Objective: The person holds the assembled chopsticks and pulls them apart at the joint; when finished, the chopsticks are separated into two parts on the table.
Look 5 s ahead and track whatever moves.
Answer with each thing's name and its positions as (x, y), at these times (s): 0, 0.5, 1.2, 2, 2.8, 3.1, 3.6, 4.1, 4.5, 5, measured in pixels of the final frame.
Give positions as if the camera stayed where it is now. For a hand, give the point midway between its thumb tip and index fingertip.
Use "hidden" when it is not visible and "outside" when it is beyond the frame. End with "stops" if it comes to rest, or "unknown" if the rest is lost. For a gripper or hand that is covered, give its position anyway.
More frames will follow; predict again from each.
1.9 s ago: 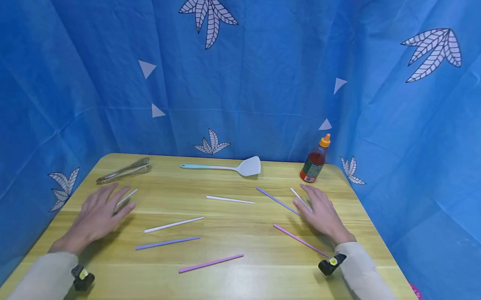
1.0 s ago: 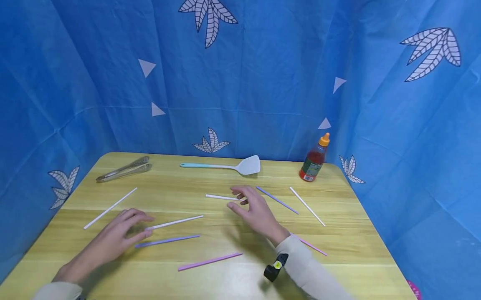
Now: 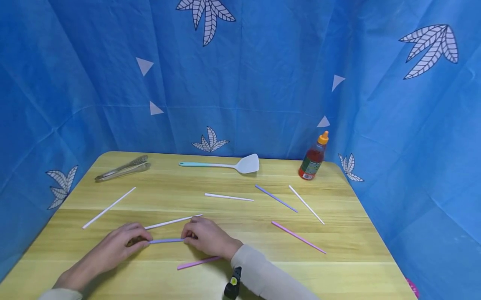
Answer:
purple chopstick handle half: (152, 242) (158, 232) (181, 213) (166, 195) (167, 202) stops
purple chopstick tip half: (183, 240) (188, 230) (209, 215) (207, 197) (202, 202) stops
left hand: (154, 241) (161, 231) (183, 213) (170, 195) (171, 202) stops
right hand: (186, 238) (192, 228) (211, 214) (207, 197) (202, 202) (202, 202) (221, 188) (277, 185) (289, 200) (289, 196)

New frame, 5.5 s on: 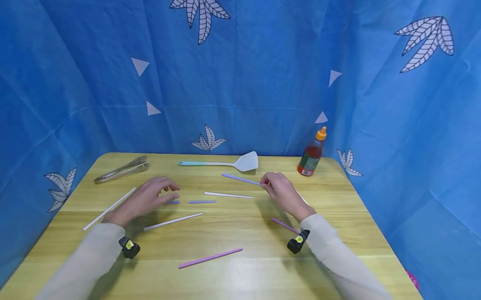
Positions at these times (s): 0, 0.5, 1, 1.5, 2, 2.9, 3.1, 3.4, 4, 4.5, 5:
purple chopstick handle half: (234, 178) (203, 194) (194, 201) (175, 202) (165, 205) stops
purple chopstick tip half: (259, 184) (230, 195) (221, 201) (230, 200) (218, 203) (200, 206) stops
left hand: (182, 192) (203, 195) (198, 201) (180, 202) (168, 205) (167, 207) (167, 207) (167, 207) (165, 207) (167, 222) (168, 222)
right hand: (262, 185) (234, 194) (224, 201) (232, 199) (221, 203) (204, 206) (204, 206) (204, 206) (204, 206) (204, 206) (203, 202)

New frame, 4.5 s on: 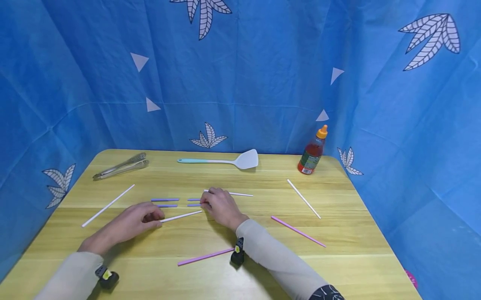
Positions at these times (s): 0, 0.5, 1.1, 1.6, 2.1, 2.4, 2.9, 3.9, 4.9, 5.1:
white chopstick handle half: (160, 222) (162, 221) (170, 218) (171, 221) (140, 215) (147, 211) (156, 211) (160, 214) stops
white chopstick tip half: (189, 214) (191, 217) (197, 217) (199, 220) (232, 204) (224, 206) (203, 214) (198, 215) stops
white chopstick handle half: (96, 215) (96, 215) (96, 215) (96, 215) (96, 215) (96, 215) (96, 215) (96, 215) (98, 212) (104, 207)
white chopstick tip half: (122, 194) (122, 194) (122, 194) (122, 194) (122, 194) (122, 194) (122, 194) (122, 194) (123, 194) (131, 190)
left hand: (167, 219) (167, 220) (176, 218) (177, 220) (149, 214) (151, 211) (160, 211) (164, 212) (102, 210) (109, 207)
right hand: (204, 204) (203, 200) (197, 215) (201, 219) (229, 204) (226, 205) (205, 214) (200, 214) stops

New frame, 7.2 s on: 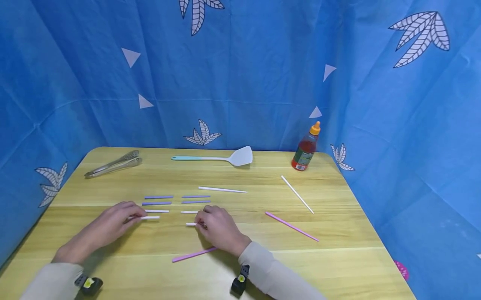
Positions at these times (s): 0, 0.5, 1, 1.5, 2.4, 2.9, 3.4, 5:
white chopstick handle half: (211, 188) (211, 188) (211, 188) (211, 188) (211, 188) (209, 181) (173, 206) (125, 214)
white chopstick tip half: (235, 191) (235, 191) (235, 191) (235, 191) (234, 190) (232, 187) (201, 204) (233, 201)
left hand: (148, 218) (154, 217) (153, 217) (154, 217) (154, 218) (154, 216) (170, 200) (130, 216)
right hand: (198, 223) (193, 221) (194, 220) (203, 216) (236, 187) (231, 187) (203, 204) (230, 206)

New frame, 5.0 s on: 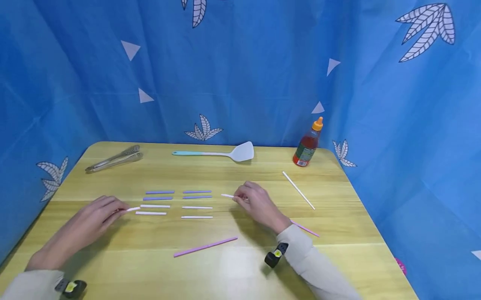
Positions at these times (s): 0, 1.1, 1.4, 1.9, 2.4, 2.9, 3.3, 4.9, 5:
white chopstick handle half: (126, 210) (146, 224) stops
white chopstick tip half: (234, 197) (193, 229) stops
white chopstick handle half: (291, 181) (291, 181) (291, 181) (291, 181) (291, 181) (289, 179) (255, 175) (128, 211) (131, 215)
white chopstick tip half: (307, 200) (307, 200) (307, 200) (307, 200) (306, 197) (306, 194) (276, 188) hidden (218, 211)
left hand: (131, 212) (154, 223) (154, 222) (155, 222) (154, 222) (154, 223) (153, 221) (134, 214) (136, 216)
right hand: (231, 202) (195, 229) (195, 227) (223, 202) (302, 189) (305, 189) (274, 187) unknown

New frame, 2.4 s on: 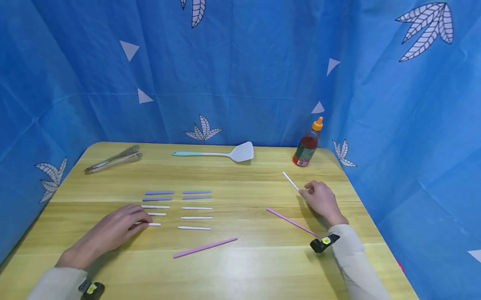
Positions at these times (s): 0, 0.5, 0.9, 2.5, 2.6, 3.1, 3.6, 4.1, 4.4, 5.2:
white chopstick handle half: (291, 181) (289, 179) (255, 175) (128, 212) (131, 216) (137, 232) (140, 233) stops
white chopstick tip half: (307, 197) (306, 194) (276, 188) hidden (218, 212) (192, 235) stops
left hand: (154, 223) (154, 223) (152, 222) (133, 215) (135, 217) (145, 232) (148, 233) (148, 233) (148, 234) (156, 228)
right hand: (302, 189) (305, 189) (274, 187) unknown

